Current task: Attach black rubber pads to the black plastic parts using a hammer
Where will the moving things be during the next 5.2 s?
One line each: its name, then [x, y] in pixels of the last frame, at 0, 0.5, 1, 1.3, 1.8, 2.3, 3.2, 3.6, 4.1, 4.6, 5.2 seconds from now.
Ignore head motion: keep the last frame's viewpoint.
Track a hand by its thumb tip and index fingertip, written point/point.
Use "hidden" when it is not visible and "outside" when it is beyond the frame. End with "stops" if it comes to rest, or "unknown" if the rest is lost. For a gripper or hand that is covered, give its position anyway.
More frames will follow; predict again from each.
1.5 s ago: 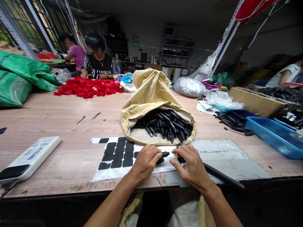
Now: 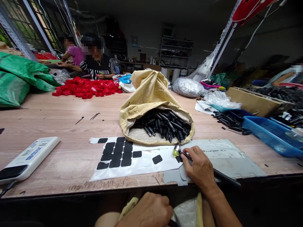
small hammer with yellow face and black handle: [204, 165] [203, 166] [204, 166] [204, 166] [204, 165] [189, 170] [203, 166] stops
black plastic handle part: hidden hidden hidden [152, 138] [157, 156] [157, 156] [158, 153] [159, 154] [160, 152] [159, 156] [161, 158]
left hand: outside/[165, 223] [175, 194]/[175, 192] [148, 132]/[144, 133] [152, 141]/[153, 139] [158, 159]/[159, 155] [159, 159]/[158, 156] [158, 155]/[161, 152] [156, 155]/[159, 154] [158, 152]/[160, 154] [160, 151]/[156, 163] [161, 155]/[161, 161]
right hand: [185, 155]/[183, 152] [184, 155]/[184, 152] [184, 155]/[184, 152] [184, 155]/[184, 152] [185, 153]/[183, 152] [172, 157]/[165, 148] [182, 154]/[179, 150] [163, 156]/[167, 159] [163, 154]/[168, 158] [171, 159]/[173, 156] [162, 161]/[168, 163]

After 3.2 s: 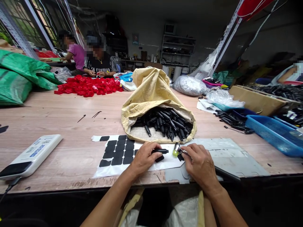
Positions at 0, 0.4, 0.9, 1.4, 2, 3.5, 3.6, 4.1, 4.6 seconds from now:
black plastic handle part: [159, 151] [160, 152] [161, 151] [160, 154] [163, 157] [172, 216] hidden hidden hidden
black plastic handle part: [148, 130] [148, 130] [148, 130] [148, 130] [148, 130] [148, 130] [148, 130] [148, 130] [152, 134]
left hand: [160, 153]/[162, 151] [158, 153]/[160, 152] [160, 151]/[161, 152] [161, 150]/[157, 161] [163, 154]/[162, 159] [172, 225]/[171, 220] [160, 214]/[163, 213] [154, 139]/[152, 143] [153, 137]/[152, 135]
right hand: [184, 152]/[180, 149] [164, 154]/[168, 157] [165, 152]/[169, 156] [172, 158]/[174, 155] [164, 159]/[169, 161] unknown

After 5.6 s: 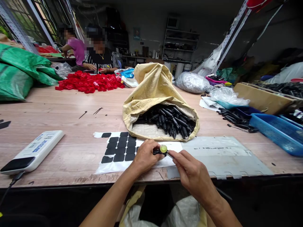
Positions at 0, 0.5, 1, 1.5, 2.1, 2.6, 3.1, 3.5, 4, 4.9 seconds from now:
small hammer with yellow face and black handle: [193, 170] [201, 168] [208, 163] [208, 163] [208, 163] [208, 162] [207, 163] [207, 162] [207, 162] [210, 166]
black plastic handle part: [159, 151] [161, 151] [161, 150] [162, 151] [164, 153] [164, 155] hidden hidden hidden hidden
black plastic handle part: hidden hidden hidden hidden hidden hidden hidden hidden [152, 121] [164, 153]
left hand: [162, 155]/[161, 153] [162, 155]/[162, 152] [163, 151]/[164, 150] [159, 151]/[161, 151] [163, 149]/[160, 158] [165, 152]/[163, 158] [165, 212]/[166, 207] [171, 136]/[169, 135] [153, 126]/[153, 124] [165, 157]/[165, 153]
right hand: [179, 160]/[169, 149] [186, 156]/[180, 148] [171, 155]/[174, 153] [168, 151]/[170, 156] [164, 154]/[170, 156] [179, 153]/[181, 149] [188, 152]/[189, 149] [188, 152]/[189, 149] [188, 152]/[189, 149] [193, 151]/[189, 146]

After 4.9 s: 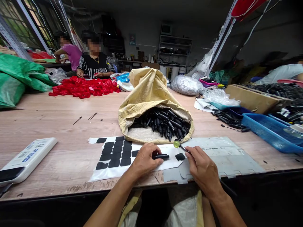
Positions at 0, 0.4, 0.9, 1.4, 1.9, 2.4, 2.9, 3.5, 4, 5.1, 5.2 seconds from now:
small hammer with yellow face and black handle: [204, 167] [192, 177] [195, 177] [206, 167] [206, 166] [206, 166] [206, 166] [206, 165] [200, 169] [212, 170] [211, 170]
left hand: [160, 160]/[161, 156] [161, 161]/[161, 157] [161, 160]/[161, 157] [163, 154]/[164, 154] [162, 155]/[164, 156] [161, 155]/[164, 155] [159, 156]/[163, 157] [163, 155]/[165, 155] stops
right hand: [188, 153]/[184, 148] [179, 163]/[172, 152] [180, 162]/[173, 154] [184, 154]/[181, 148] [170, 155]/[167, 154] [168, 157]/[169, 155] [167, 157]/[166, 159] [181, 156]/[183, 151] [187, 155]/[180, 147] [198, 157]/[192, 149] [198, 157]/[192, 149]

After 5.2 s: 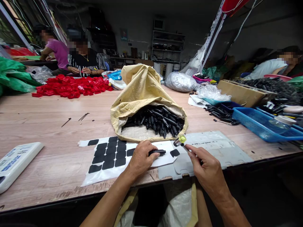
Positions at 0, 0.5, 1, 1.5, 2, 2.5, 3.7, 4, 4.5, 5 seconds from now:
small hammer with yellow face and black handle: [204, 165] [196, 166] [192, 165] [218, 162] [218, 162] [218, 164] [218, 163] [209, 160] [187, 168] [187, 171]
black plastic handle part: hidden hidden hidden hidden hidden [142, 122] [152, 154] stops
left hand: [158, 153]/[160, 152] [158, 150]/[158, 152] [157, 149]/[159, 153] [159, 150]/[159, 152] [148, 216]/[152, 209] [144, 123]/[144, 122] [153, 157]/[154, 153] stops
right hand: [191, 152]/[186, 145] [184, 152]/[178, 144] [182, 151]/[175, 143] [201, 147]/[199, 142] [201, 147]/[199, 142] [201, 147]/[199, 142] [200, 147]/[199, 142] [194, 146]/[191, 140] [173, 154]/[168, 146] [171, 158]/[164, 150]

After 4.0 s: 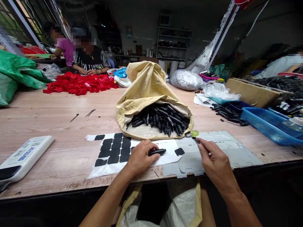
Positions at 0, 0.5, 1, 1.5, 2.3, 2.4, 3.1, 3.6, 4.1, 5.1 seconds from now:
small hammer with yellow face and black handle: [216, 161] [194, 167] [194, 170] [189, 172] [214, 165] [215, 165] [211, 162] stops
black plastic handle part: [157, 152] [157, 153] [156, 152] [156, 152] [157, 152] [157, 152] [160, 153] [158, 154] [161, 155] [163, 157]
left hand: [158, 155]/[159, 151] [157, 156]/[159, 151] [158, 156]/[159, 151] [158, 156]/[158, 153] [158, 153]/[159, 152] [158, 152]/[159, 152] [159, 152]/[160, 154] [157, 148]/[151, 158] [159, 149]/[153, 160] [161, 152]/[157, 161]
right hand: [201, 146]/[197, 139] [179, 153]/[173, 144] [177, 157]/[169, 148] [174, 158]/[165, 148] [195, 150]/[191, 144] [198, 150]/[194, 146] [164, 155]/[165, 159] [161, 158]/[164, 158] [160, 158]/[165, 159] [161, 159]/[166, 163]

